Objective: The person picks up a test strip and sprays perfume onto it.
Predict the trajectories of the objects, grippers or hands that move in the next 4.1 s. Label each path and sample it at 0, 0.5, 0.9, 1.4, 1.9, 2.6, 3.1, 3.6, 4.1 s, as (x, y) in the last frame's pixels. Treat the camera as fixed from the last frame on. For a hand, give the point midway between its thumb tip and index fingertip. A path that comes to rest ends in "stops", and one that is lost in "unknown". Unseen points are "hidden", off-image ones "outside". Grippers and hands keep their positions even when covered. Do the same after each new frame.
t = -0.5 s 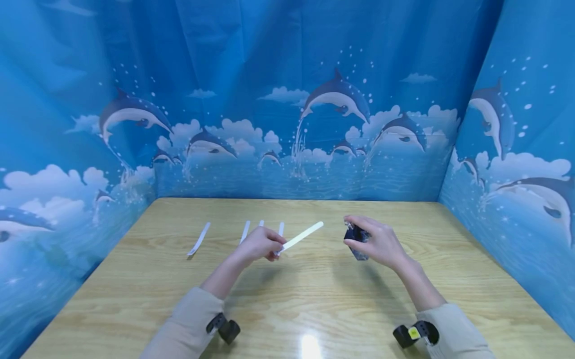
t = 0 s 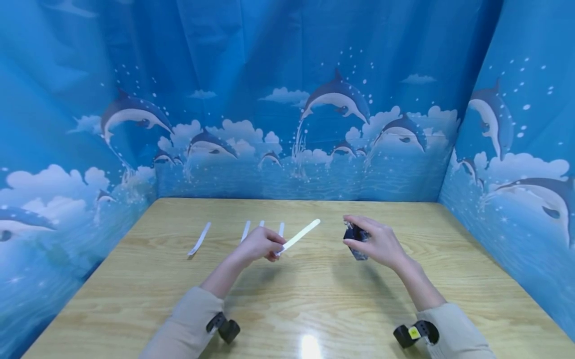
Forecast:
white paper test strip: (298, 236) (295, 235) (279, 228) (251, 218) (225, 223) (219, 229) (222, 235) stops
left hand: (283, 248) (278, 249) (266, 241) (239, 234) (216, 238) (212, 243) (215, 249) (214, 252) (212, 253)

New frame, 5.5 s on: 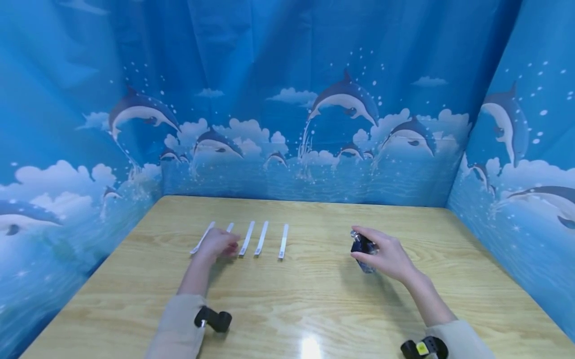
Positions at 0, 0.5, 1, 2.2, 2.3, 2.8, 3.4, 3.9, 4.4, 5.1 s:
white paper test strip: (247, 238) (247, 238) (248, 238) (246, 234) (246, 233) (247, 229) (254, 222) (262, 222) (278, 229) (297, 233)
left hand: (237, 240) (241, 250) (241, 251) (239, 249) (239, 248) (240, 246) (246, 243) (254, 243) (267, 246) (281, 251)

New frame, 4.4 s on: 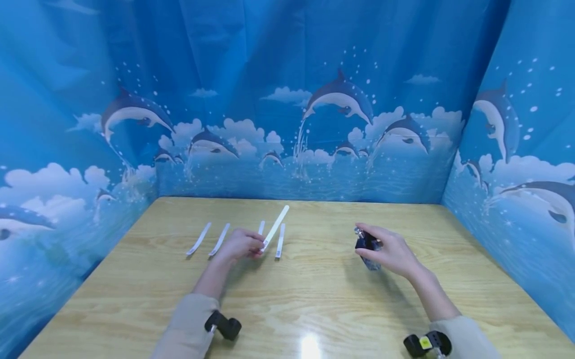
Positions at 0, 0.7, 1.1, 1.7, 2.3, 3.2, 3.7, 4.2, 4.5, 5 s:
white paper test strip: (275, 228) (293, 232) (303, 238) (318, 247) (323, 251) (324, 251) (321, 250) stops
left hand: (263, 246) (278, 251) (287, 256) (300, 263) (306, 268) (307, 267) (304, 267) stops

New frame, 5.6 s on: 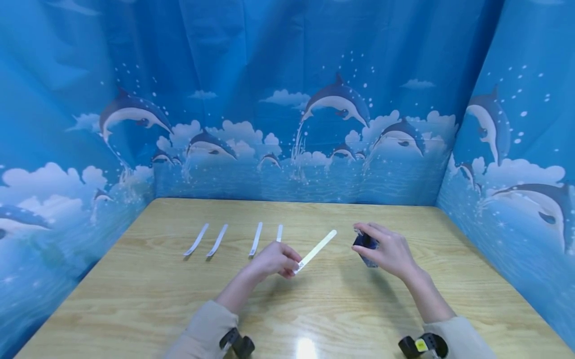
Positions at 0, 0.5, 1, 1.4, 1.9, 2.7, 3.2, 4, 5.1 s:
white paper test strip: (315, 250) (315, 250) (310, 248) (299, 243) (281, 235) (253, 229) (242, 235) (239, 239) (242, 230)
left hand: (299, 268) (298, 267) (294, 266) (286, 261) (271, 253) (246, 246) (236, 250) (233, 254) (239, 245)

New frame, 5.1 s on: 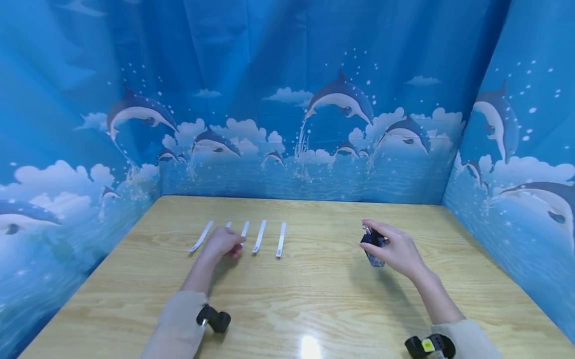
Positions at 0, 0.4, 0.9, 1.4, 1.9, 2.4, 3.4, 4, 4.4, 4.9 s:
white paper test strip: (260, 236) (260, 236) (260, 236) (260, 235) (264, 237) (269, 232) (289, 230) (305, 236) (311, 239) (317, 243)
left hand: (243, 243) (250, 242) (253, 248) (255, 251) (254, 251) (256, 249) (272, 247) (286, 251) (291, 255) (294, 257)
right hand: (362, 233) (363, 233) (363, 234) (363, 235) (364, 237) (363, 237) (360, 235) (355, 234) (353, 235) (349, 238)

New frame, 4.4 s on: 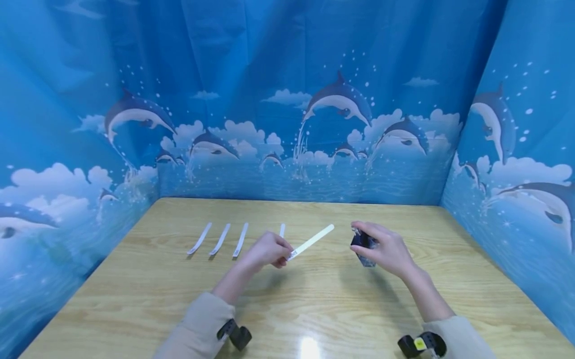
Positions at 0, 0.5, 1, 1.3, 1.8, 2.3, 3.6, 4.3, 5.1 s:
white paper test strip: (312, 240) (317, 244) (318, 245) (316, 243) (314, 242) (312, 243) (307, 242) (290, 231) (272, 231)
left hand: (291, 256) (294, 259) (295, 259) (293, 258) (292, 257) (291, 258) (287, 255) (273, 248) (260, 247)

